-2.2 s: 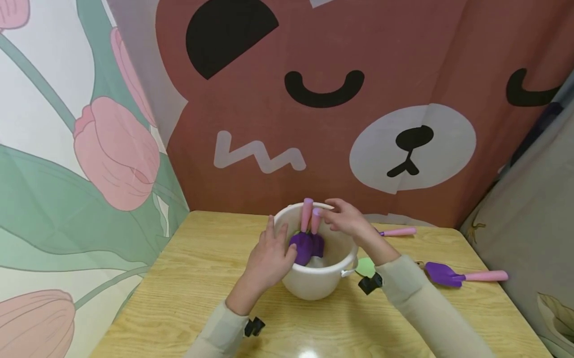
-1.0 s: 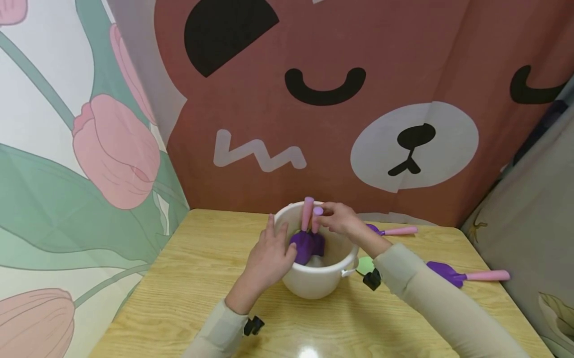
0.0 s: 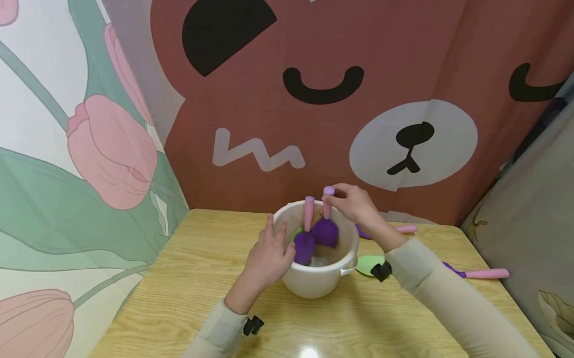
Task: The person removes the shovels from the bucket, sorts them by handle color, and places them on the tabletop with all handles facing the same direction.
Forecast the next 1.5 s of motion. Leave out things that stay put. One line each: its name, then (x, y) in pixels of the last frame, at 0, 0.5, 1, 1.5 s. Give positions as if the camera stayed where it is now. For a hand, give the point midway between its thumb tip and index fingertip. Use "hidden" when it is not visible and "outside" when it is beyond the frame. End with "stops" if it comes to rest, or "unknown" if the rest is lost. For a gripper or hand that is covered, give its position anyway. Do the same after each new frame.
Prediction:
square purple shovel with pink handle: (327, 219) (333, 209) (343, 199) hidden
right hand: (329, 195) (337, 180) (353, 163) unknown

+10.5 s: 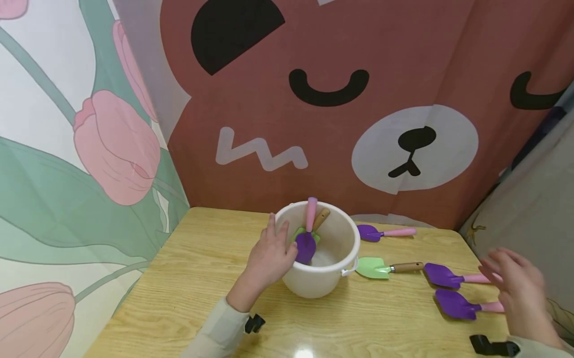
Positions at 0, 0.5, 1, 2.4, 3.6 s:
right hand: (499, 244) (473, 226) (448, 209) (402, 190) (374, 183)

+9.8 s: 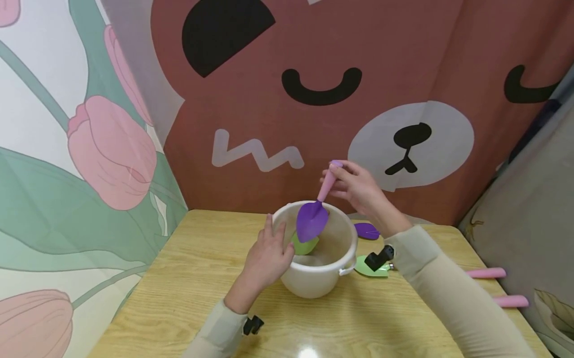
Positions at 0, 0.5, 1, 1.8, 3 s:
pointed purple shovel with pink handle: (319, 202) (324, 205) (333, 204) (354, 198) (383, 199)
right hand: (333, 164) (348, 169) (361, 172) (389, 168) (423, 177)

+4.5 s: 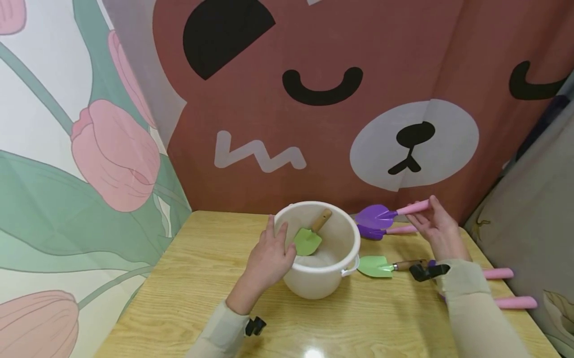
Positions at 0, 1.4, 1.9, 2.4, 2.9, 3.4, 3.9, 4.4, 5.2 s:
pointed purple shovel with pink handle: hidden (390, 229) (390, 232) (389, 235) (389, 238) (388, 241) stops

